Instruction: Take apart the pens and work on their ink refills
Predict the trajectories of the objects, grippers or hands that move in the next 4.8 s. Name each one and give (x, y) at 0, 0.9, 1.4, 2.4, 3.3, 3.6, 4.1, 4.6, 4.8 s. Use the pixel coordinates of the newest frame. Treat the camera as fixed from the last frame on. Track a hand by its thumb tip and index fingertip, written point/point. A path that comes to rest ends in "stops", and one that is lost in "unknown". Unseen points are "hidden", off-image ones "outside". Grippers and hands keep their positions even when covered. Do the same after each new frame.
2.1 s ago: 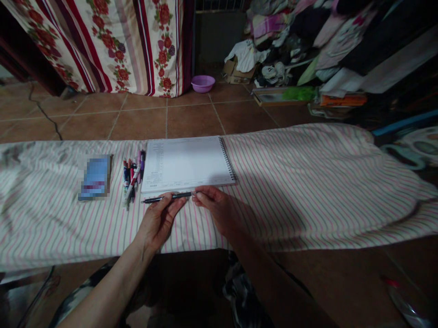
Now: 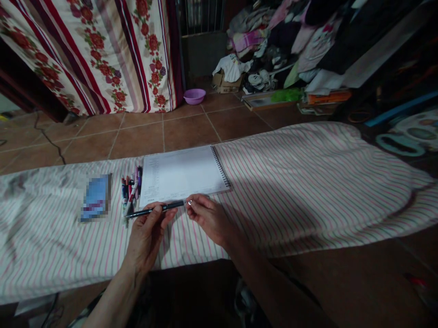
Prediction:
black pen: (157, 209) (157, 209) (157, 209) (157, 210) (155, 209) (162, 209) (164, 209) (172, 211) (175, 212)
left hand: (164, 207)/(161, 205) (164, 207)/(162, 205) (164, 207)/(163, 205) (164, 207)/(162, 205) (161, 206)/(159, 205) (163, 208)/(160, 204) (163, 210)/(166, 205) (172, 210)/(179, 208) (177, 213)/(188, 221)

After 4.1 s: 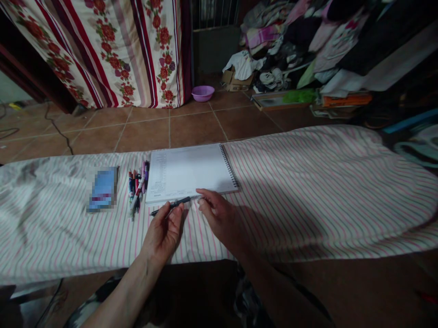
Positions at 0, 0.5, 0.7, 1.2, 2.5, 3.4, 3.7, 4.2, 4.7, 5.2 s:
black pen: (172, 205) (179, 208) (182, 209) (186, 209) (173, 213) (171, 212) stops
left hand: (170, 206)/(173, 201) (179, 207)/(186, 206) (184, 210)/(195, 220) (194, 214)/(193, 203) (178, 217)/(178, 208) (177, 215)/(176, 205) stops
right hand: (203, 202)/(197, 193) (202, 200)/(196, 200) (204, 198)/(199, 201) (207, 197)/(202, 198) (202, 197)/(197, 197) (197, 202)/(195, 200) (196, 202)/(195, 200) (195, 203)/(194, 202) stops

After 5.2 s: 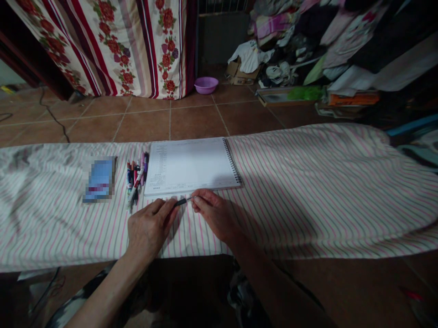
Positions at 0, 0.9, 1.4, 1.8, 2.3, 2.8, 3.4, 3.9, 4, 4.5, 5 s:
left hand: (176, 208)/(175, 200) (174, 209)/(175, 200) (175, 210)/(176, 201) (177, 210)/(178, 202) (179, 210)/(180, 201) (181, 212)/(183, 204) (181, 212)/(184, 204) (181, 209)/(184, 203) (181, 209)/(185, 203) (182, 211)/(187, 203) (187, 208)/(191, 204)
right hand: (195, 198)/(192, 198) (194, 200)/(190, 198) (194, 203)/(190, 200) (193, 204)/(191, 201) (197, 203)/(190, 197) (197, 206)/(192, 204) (199, 199)/(194, 202) (200, 201)/(196, 198) (199, 201)/(196, 199) (200, 201)/(199, 209) (202, 198)/(199, 199)

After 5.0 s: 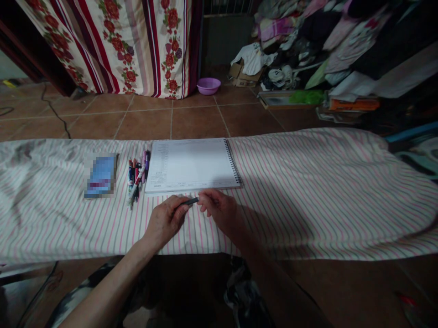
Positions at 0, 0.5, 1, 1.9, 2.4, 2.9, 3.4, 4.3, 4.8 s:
left hand: (187, 206)/(191, 202) (185, 205)/(190, 200) (186, 205)/(190, 200) (183, 205)/(191, 208) (179, 201)/(182, 201) (179, 201)/(181, 200) (180, 202)/(182, 201) stops
right hand: (202, 197)/(199, 197) (202, 197)/(199, 195) (201, 198)/(196, 197) (200, 196)/(197, 194) (198, 198)/(192, 194) (201, 196)/(198, 194) (199, 197)/(198, 198) (199, 197)/(199, 208) (198, 193)/(198, 212)

